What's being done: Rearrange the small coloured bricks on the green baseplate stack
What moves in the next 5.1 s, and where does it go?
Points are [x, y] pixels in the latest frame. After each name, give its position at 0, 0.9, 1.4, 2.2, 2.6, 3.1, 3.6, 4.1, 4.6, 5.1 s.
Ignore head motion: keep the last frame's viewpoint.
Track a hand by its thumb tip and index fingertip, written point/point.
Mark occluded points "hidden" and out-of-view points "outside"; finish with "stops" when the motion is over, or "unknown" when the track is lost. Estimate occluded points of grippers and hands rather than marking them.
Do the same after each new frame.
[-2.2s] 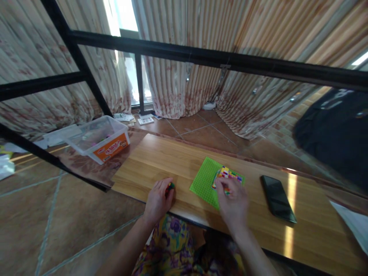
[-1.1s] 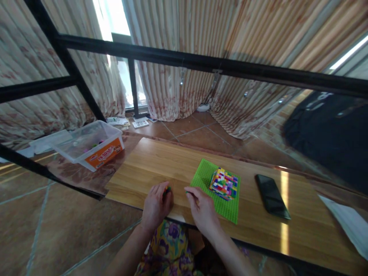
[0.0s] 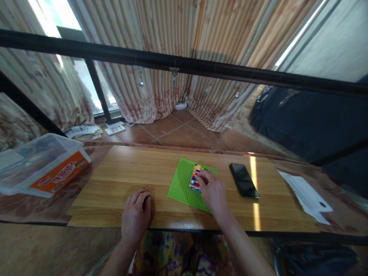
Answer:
left hand: [150, 198]/[151, 195] [152, 199]/[154, 195] [151, 203]/[152, 189] [143, 215]/[146, 192] [145, 211]/[149, 195] stops
right hand: [197, 176]/[196, 177] [197, 172]/[198, 177] [200, 176]/[199, 178] [159, 201]/[157, 202] [180, 204]/[178, 203] [202, 190]/[198, 187] [201, 181]/[198, 180] [198, 179]/[197, 178] [198, 178]/[196, 179] [189, 187]/[186, 187]

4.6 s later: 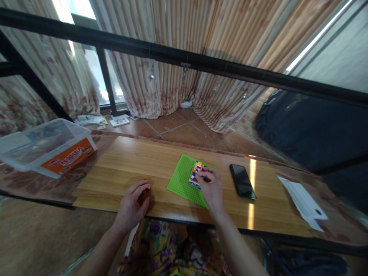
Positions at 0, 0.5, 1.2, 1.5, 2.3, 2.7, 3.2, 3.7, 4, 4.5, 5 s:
small purple brick: [148, 192] [148, 192] [148, 192] [148, 192] [148, 192] [148, 192] [148, 192] [148, 192] [148, 192] [147, 192] [168, 189]
right hand: [198, 175]/[197, 175] [190, 181]/[187, 181] [152, 190]/[148, 191] [156, 192]/[154, 195] [204, 182]/[200, 179] [200, 177]/[197, 175] [201, 177]/[198, 177] [200, 178]/[195, 178] [197, 180]/[193, 178] [150, 193]/[145, 192] [170, 191]/[165, 190]

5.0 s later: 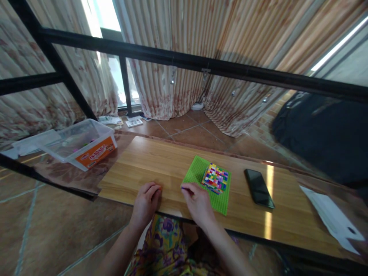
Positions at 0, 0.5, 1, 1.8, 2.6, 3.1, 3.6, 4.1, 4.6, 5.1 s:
left hand: [159, 191]/[161, 188] [159, 191]/[160, 188] [160, 191]/[161, 188] [159, 191]/[160, 188] [159, 191]/[160, 186] [158, 192]/[159, 181] [156, 194]/[157, 181] [156, 193]/[159, 183] stops
right hand: [185, 190]/[179, 188] [212, 181]/[208, 177] [212, 179]/[209, 178] [212, 177]/[212, 174] [215, 176]/[215, 172] [177, 200]/[172, 198] [161, 193]/[157, 191] [194, 191]/[189, 190] [213, 179]/[209, 178] [215, 180]/[212, 175]

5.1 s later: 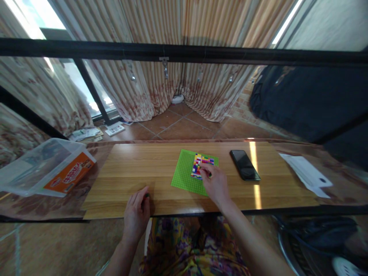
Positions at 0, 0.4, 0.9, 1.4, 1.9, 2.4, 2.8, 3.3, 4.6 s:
left hand: [148, 198]/[149, 188] [148, 198]/[149, 189] [148, 198]/[149, 189] [148, 198]/[150, 189] [146, 202]/[146, 189] [146, 200]/[150, 191] [147, 198]/[148, 193] [148, 198]/[150, 195] [181, 203]/[179, 188]
right hand: [202, 170]/[198, 166] [202, 167]/[199, 163] [201, 167]/[200, 163] [179, 187]/[174, 186] [152, 198]/[148, 198] [177, 192]/[173, 192] [200, 176]/[198, 175] [198, 171]/[197, 170] [183, 203]/[177, 201]

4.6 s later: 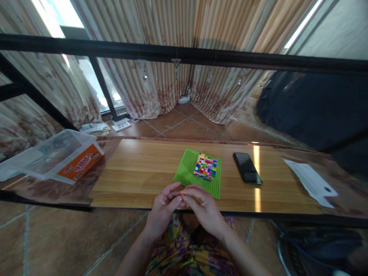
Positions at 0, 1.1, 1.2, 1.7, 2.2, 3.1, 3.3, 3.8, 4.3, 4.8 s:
green baseplate with multicoloured brick stack: [198, 172] [198, 172] [198, 172] [198, 172] [188, 179] [182, 180] stops
small red-orange brick: [182, 196] [201, 169] [201, 169] hidden hidden hidden hidden hidden hidden hidden
left hand: [183, 198]/[181, 184] [160, 190]/[162, 185] [161, 190]/[162, 185] [172, 185]/[171, 179] [183, 154]/[184, 154] [193, 152]/[186, 153] [193, 153]/[186, 156] [195, 154]/[189, 160] [187, 144]/[184, 146] [179, 170]/[171, 159]
right hand: [185, 198]/[179, 195] [202, 170]/[202, 170] [202, 170]/[201, 171] [209, 168]/[208, 162] [203, 180]/[201, 171] [250, 176]/[248, 173] [233, 183]/[229, 179] [205, 177]/[199, 175] [216, 178]/[212, 175] [186, 169]/[188, 159]

